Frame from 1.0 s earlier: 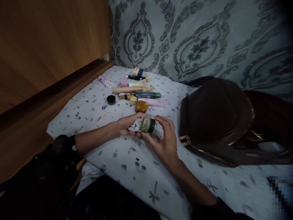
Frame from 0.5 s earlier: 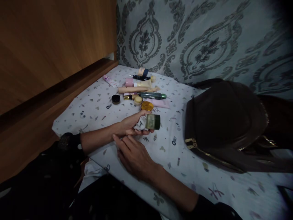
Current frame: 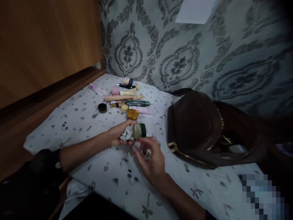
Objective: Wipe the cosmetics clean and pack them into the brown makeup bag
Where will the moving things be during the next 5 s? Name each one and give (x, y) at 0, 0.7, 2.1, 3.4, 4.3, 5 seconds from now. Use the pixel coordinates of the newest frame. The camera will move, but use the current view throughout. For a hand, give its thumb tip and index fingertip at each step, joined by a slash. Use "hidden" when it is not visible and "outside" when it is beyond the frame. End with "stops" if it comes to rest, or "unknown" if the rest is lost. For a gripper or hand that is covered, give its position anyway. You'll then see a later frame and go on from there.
green-lidded glass jar: (139, 131) (141, 137) (153, 132) (154, 137) (139, 146) (151, 139)
white wipe: (127, 134) (130, 137) (144, 131) (141, 135) (140, 137) (146, 137)
left hand: (136, 121)/(140, 133) (143, 123)/(138, 128) (139, 132)/(153, 129) (144, 134)/(146, 134) (144, 137)/(148, 137) (141, 137)/(147, 135)
right hand: (134, 147)/(136, 141) (138, 145)/(141, 130) (159, 129)/(150, 131) (144, 140)/(152, 133) (135, 149)/(138, 142) (139, 144)/(146, 131)

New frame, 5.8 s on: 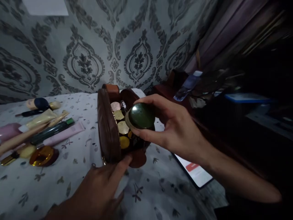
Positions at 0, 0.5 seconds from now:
green-lidded glass jar: (141, 117) (134, 121)
left hand: (124, 178)/(136, 150) (119, 174)/(132, 150)
right hand: (129, 129)/(133, 109) (132, 129)/(129, 120)

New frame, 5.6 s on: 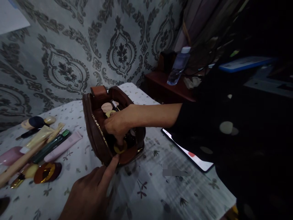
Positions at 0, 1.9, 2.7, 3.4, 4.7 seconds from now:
white wipe: hidden hidden (25, 209) (38, 194) (30, 193)
left hand: (95, 186)/(116, 156) (68, 215)/(80, 199) (25, 207)/(34, 197) (34, 200)/(40, 188) (29, 195)/(34, 185)

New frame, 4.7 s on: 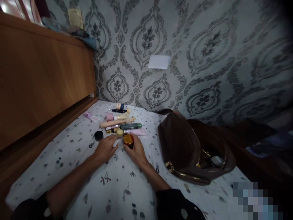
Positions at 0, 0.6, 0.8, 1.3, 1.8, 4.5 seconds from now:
white wipe: (116, 143) (115, 140) (115, 139) (115, 136) (120, 146) (132, 159)
gold and black dropper bottle: (112, 131) hidden hidden hidden hidden (138, 154)
left hand: (116, 143)/(119, 140) (114, 134)/(116, 129) (115, 134)/(116, 129) (113, 137)/(116, 129) (123, 142)/(125, 141) (136, 149)/(136, 146)
right hand: (126, 145)/(129, 133) (126, 145)/(128, 133) (126, 145)/(128, 133) (125, 144)/(128, 132) (126, 146)/(120, 141) (139, 164)/(140, 145)

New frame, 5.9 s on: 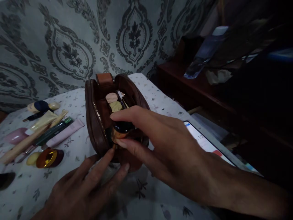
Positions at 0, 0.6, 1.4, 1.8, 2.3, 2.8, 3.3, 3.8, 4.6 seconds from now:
gold and black dropper bottle: (122, 130) (108, 140) (112, 141) (113, 142) (148, 126) (114, 142) (111, 147) (107, 152) hidden
left hand: (99, 180)/(125, 168) (97, 182)/(123, 167) (94, 183)/(123, 167) (87, 185)/(122, 167) (87, 185)/(124, 167) (89, 186)/(122, 166) (89, 185)/(122, 166) (90, 194)/(117, 173) (83, 196)/(100, 186)
right hand: (122, 141)/(110, 129) (111, 146)/(103, 141) (120, 151)/(111, 150) (116, 147)/(110, 146) (131, 74)/(130, 116) (119, 148)/(111, 147) (117, 147)/(114, 151) (133, 142)/(123, 142) (129, 139)/(114, 134)

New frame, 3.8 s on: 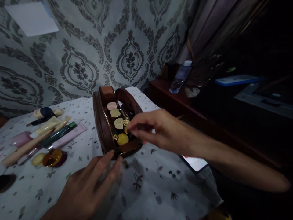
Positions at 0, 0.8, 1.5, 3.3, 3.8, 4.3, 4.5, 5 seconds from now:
white wipe: hidden hidden hidden hidden hidden (20, 161) (42, 190) (49, 180)
blue-lidded cream jar: (43, 112) (43, 112) (43, 112) (44, 113) (43, 113) (47, 143) (72, 168) (84, 164)
left hand: (99, 176)/(121, 159) (90, 185)/(104, 177) (48, 160)/(55, 156) (41, 109)/(34, 113) (45, 109)/(38, 117) (28, 140)/(39, 134) (52, 176)/(63, 159) (57, 178)/(55, 162)
right hand: (133, 131)/(126, 132) (131, 129)/(120, 127) (117, 148)/(104, 146) (73, 176)/(61, 161) (68, 180)/(62, 164) (54, 187)/(69, 143) (52, 199)/(59, 159) (73, 187)/(73, 162)

